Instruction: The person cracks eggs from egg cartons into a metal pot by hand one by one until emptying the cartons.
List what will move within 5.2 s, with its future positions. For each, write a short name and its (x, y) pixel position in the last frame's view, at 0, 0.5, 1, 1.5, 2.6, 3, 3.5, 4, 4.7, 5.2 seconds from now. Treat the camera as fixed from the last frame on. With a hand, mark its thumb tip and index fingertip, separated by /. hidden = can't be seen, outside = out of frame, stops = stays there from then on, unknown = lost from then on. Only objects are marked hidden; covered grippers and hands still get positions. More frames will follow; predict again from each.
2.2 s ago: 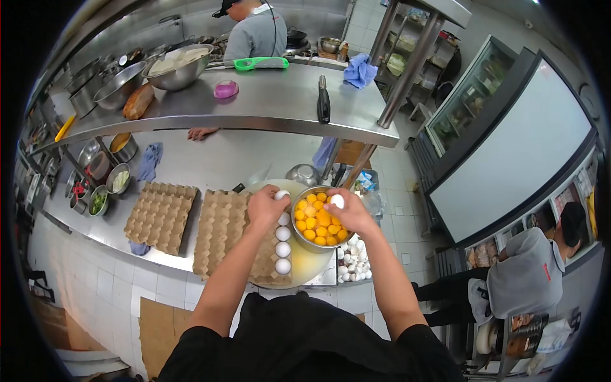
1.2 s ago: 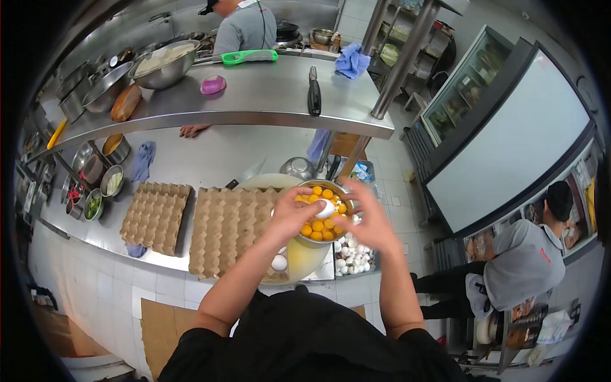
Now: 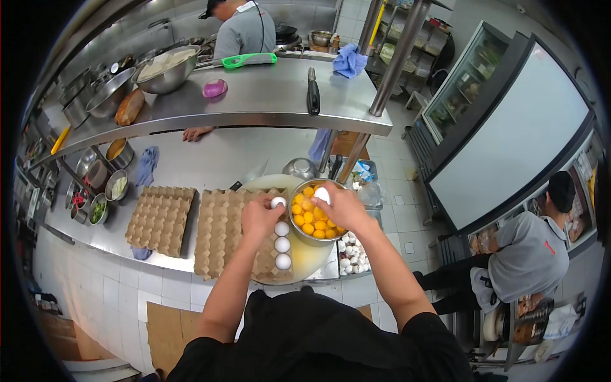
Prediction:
white egg: (278, 202) (303, 202) (378, 167) (350, 188) hidden hidden hidden hidden hidden hidden
white egg: (282, 229) (282, 229) (279, 224) (282, 225) (323, 216) (360, 170) (337, 191) (384, 188) hidden hidden
white egg: (282, 244) (282, 244) (282, 244) (282, 244) (284, 243) (284, 243) (282, 236) (292, 233) (377, 165) (352, 186)
left hand: (281, 205)/(273, 198) (299, 198)/(297, 193) (288, 215)/(275, 203) (287, 229)/(277, 222) (315, 222)/(312, 212) (288, 248)/(278, 239) (286, 242)/(278, 234) (290, 230)/(288, 226) (298, 258)/(291, 240) (284, 265)/(282, 252)
right hand: (314, 200)/(326, 186) (365, 197)/(380, 174) (371, 157)/(375, 152) (337, 190)/(340, 180) (317, 222)/(315, 197) (360, 161)/(357, 155) (327, 192)/(335, 184) (372, 189)/(386, 171) (370, 158)/(373, 151) (341, 186)/(344, 178)

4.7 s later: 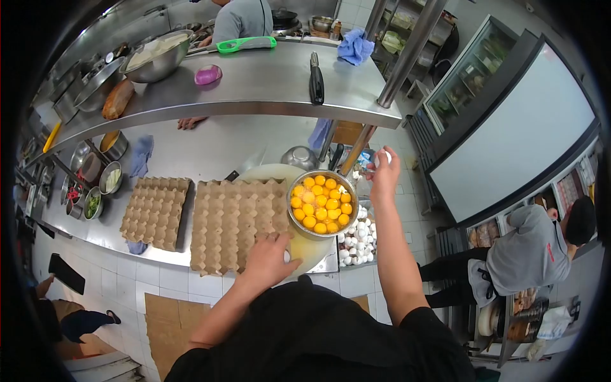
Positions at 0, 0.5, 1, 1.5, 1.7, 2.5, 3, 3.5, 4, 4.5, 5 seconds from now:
white egg: (382, 159) (356, 181) (334, 177) hidden hidden hidden hidden hidden hidden hidden hidden
white egg: (285, 256) (284, 257) (284, 247) (301, 241) (313, 228) (361, 177) (328, 182) (382, 183) hidden hidden hidden
cardboard egg tray: (156, 212) (156, 212) (156, 212) (156, 212) (156, 212) (156, 212) (156, 212) (156, 212) (151, 209) (172, 182) (238, 225)
left hand: (297, 255)/(290, 236) (283, 262)/(281, 248) (284, 254)/(281, 240) (299, 244)/(291, 222) (309, 239)/(300, 217) (279, 235)/(273, 219) (268, 236)/(263, 221) (152, 233)/(138, 235) (156, 233)/(153, 239) (143, 229)/(145, 223) (187, 246)/(190, 227)
right hand: (374, 150)/(377, 143) (344, 180)/(347, 170) (322, 183)/(332, 160) (364, 197)/(378, 172) (311, 248)/(304, 221) (350, 174)/(349, 165) (320, 186)/(329, 164) (375, 179)/(388, 167) (359, 210)/(356, 216) (344, 217)/(342, 221) (343, 217)/(340, 221)

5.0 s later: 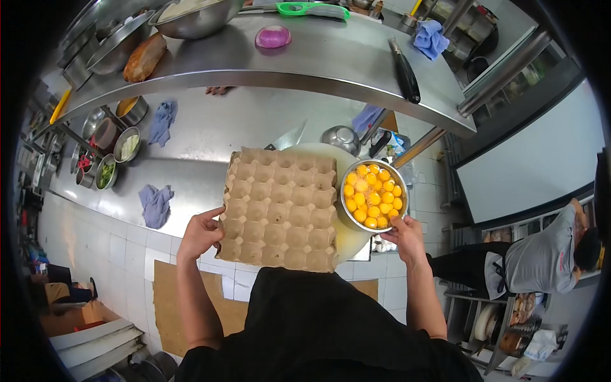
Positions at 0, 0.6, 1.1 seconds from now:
cardboard egg tray: (280, 208) (281, 208) (294, 211)
cardboard egg tray: (279, 215) (279, 211) (294, 212)
metal pot of cracked eggs: (372, 196) (373, 199) (403, 218)
left hand: (220, 230)/(223, 207) (237, 219)/(224, 207) (257, 231)/(237, 219)
right hand: (392, 213)/(388, 215) (396, 214)/(390, 211) (430, 234)/(424, 230)

